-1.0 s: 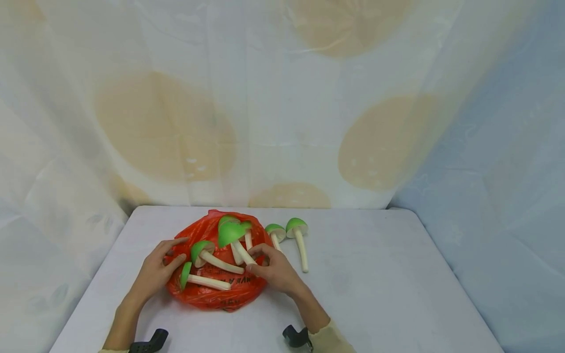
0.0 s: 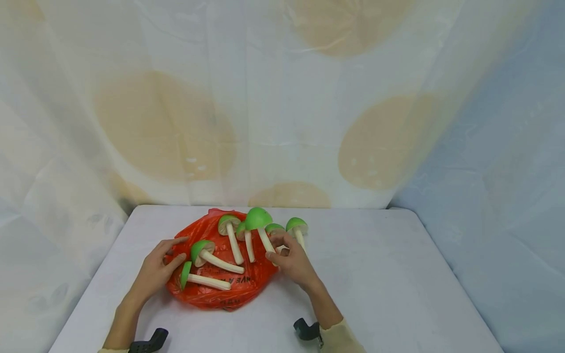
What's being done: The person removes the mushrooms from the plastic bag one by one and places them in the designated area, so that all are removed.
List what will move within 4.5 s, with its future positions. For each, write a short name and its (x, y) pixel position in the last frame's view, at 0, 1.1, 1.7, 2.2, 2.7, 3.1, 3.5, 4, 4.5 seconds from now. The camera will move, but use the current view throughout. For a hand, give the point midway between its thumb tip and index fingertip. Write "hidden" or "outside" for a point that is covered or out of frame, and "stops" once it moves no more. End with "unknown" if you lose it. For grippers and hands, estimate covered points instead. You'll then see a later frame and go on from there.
green-capped mushroom: (262, 231) (290, 225) (307, 222) (327, 225) (326, 232) (321, 236) stops
right hand: (269, 247) (296, 241) (312, 239) (328, 240) (330, 246) stops

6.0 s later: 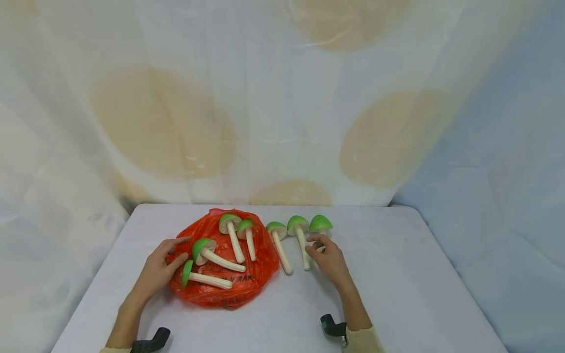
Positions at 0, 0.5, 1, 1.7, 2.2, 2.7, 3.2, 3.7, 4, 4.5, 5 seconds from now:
right hand: (308, 243) (277, 245) (252, 251) (235, 263) (233, 263) (231, 266) (229, 273) (228, 277) (229, 275) (227, 273) (228, 270)

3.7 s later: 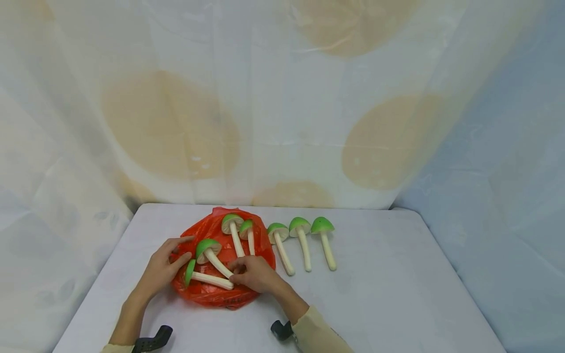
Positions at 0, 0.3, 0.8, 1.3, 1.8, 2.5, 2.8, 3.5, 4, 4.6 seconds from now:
green-capped mushroom: (213, 258) (216, 255) (215, 254) (217, 248) (226, 243) (238, 234) (250, 230) (279, 219) (298, 216) (317, 216)
right hand: (230, 276) (231, 274) (229, 273) (229, 269) (236, 264) (247, 258) (258, 252) (285, 243) (301, 239) (320, 239)

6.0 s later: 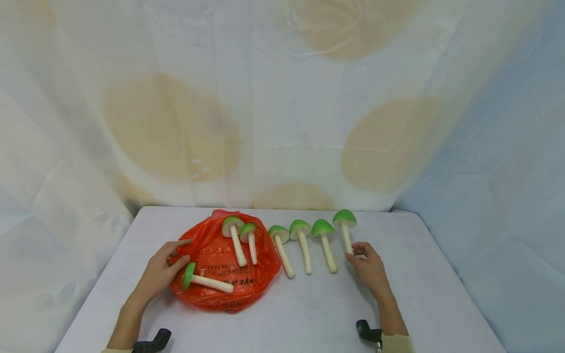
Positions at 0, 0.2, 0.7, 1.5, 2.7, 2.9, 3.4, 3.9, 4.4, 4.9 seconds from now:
green-capped mushroom: (345, 230) (346, 234) (346, 239) stops
right hand: (350, 250) (353, 252) (355, 255) (352, 257) (354, 254) (355, 252) (355, 246) (344, 242) (319, 240) (291, 240)

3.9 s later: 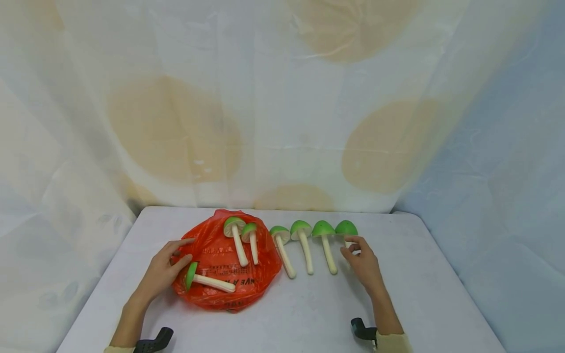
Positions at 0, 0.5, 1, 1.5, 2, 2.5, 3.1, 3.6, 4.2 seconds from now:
right hand: (345, 243) (319, 240) (292, 240) (266, 249) (251, 253) stops

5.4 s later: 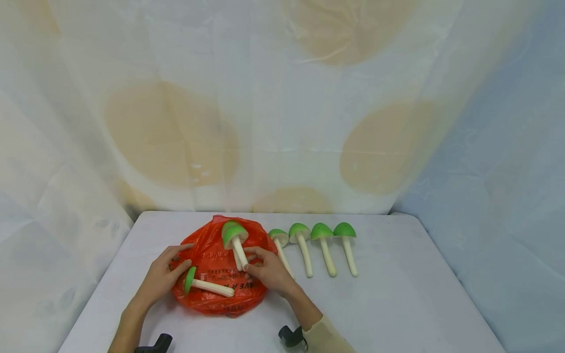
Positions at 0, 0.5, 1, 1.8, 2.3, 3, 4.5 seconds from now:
green-capped mushroom: (237, 242) (240, 244) (247, 241) (250, 244) (261, 239) (283, 238) (292, 249)
right hand: (244, 259) (245, 264) (248, 260) (253, 263) (261, 257) (284, 254) (297, 266)

